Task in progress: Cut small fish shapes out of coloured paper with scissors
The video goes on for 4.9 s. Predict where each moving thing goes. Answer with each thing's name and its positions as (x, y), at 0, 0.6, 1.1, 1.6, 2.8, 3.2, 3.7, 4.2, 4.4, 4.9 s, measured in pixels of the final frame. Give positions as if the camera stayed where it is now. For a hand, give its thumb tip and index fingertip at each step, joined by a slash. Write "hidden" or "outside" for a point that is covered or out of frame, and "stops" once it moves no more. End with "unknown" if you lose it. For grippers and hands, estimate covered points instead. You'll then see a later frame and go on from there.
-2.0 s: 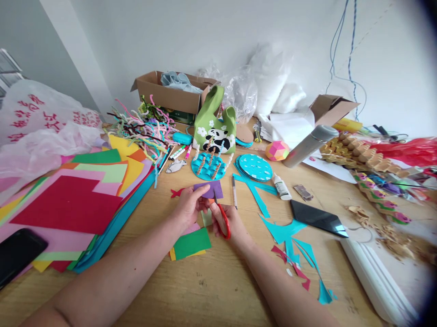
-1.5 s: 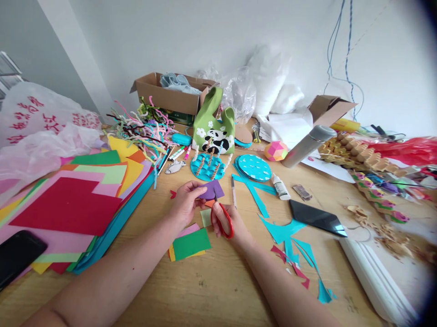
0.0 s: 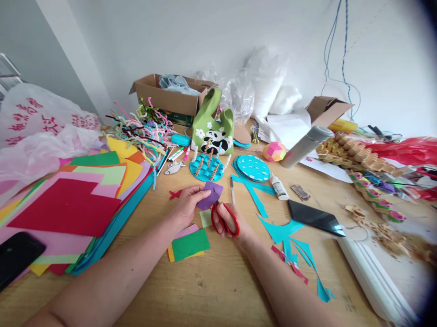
right hand: (218, 202)/(218, 227) (217, 203)/(217, 226) (220, 203)/(214, 222) (217, 204)/(216, 225) (209, 218)/(209, 219) (210, 215)/(209, 220) (213, 209)/(216, 226) (209, 219)/(207, 219) (206, 226)/(206, 216) (204, 221)/(204, 214)

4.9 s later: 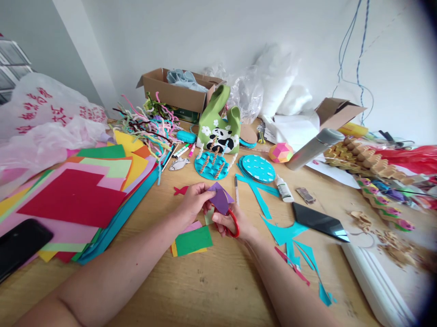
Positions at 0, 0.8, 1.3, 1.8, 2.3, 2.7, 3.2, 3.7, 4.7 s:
right hand: (209, 218)/(208, 212) (210, 214)/(211, 216) (210, 216)/(213, 216) (210, 216)/(213, 216) (211, 215)/(214, 217) (210, 214)/(216, 220) (210, 215)/(211, 218) (210, 214)/(215, 221) (210, 214)/(209, 218)

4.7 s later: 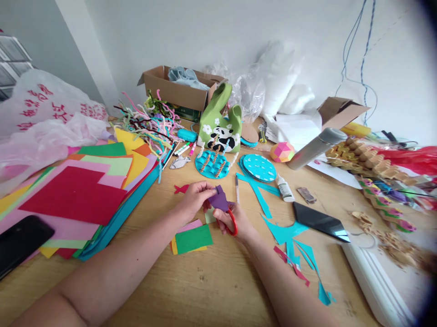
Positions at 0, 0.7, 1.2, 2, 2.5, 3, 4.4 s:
red-handled scissors: (231, 214) (228, 207) (229, 211) (288, 241) (267, 220) (238, 227) (236, 231)
purple paper piece: (218, 199) (215, 190) (209, 178) (229, 201) (231, 202) (215, 191) (221, 200)
curved purple paper scrap: hidden hidden (220, 203) (270, 268) stops
left hand: (218, 191)/(215, 194) (219, 193)/(217, 191) (214, 187)/(211, 184) (228, 210)/(225, 209) (233, 204)/(231, 211) (227, 198)/(224, 199) (235, 207)/(231, 206)
right hand: (210, 213)/(209, 216) (213, 207)/(223, 214) (226, 206)/(224, 203) (262, 234)/(267, 236) (247, 208)/(252, 212) (227, 214)/(225, 228) (229, 214)/(224, 234)

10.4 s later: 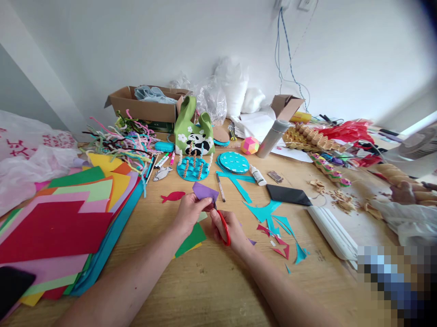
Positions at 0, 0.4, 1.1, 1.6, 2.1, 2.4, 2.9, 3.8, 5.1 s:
purple paper piece: (206, 193) (205, 193) (206, 195) (206, 197) (202, 206) (205, 210) stops
left hand: (214, 199)/(213, 202) (214, 198)/(213, 202) (204, 186)/(194, 177) (204, 190)/(197, 181) (209, 195)/(205, 196) (209, 200)/(208, 201) stops
right hand: (208, 211)/(214, 230) (207, 212)/(214, 230) (207, 212)/(215, 231) (212, 209)/(214, 230) (217, 208)/(217, 234) (216, 209)/(217, 235) (214, 210)/(216, 234) (213, 212)/(217, 235) (210, 215)/(216, 234)

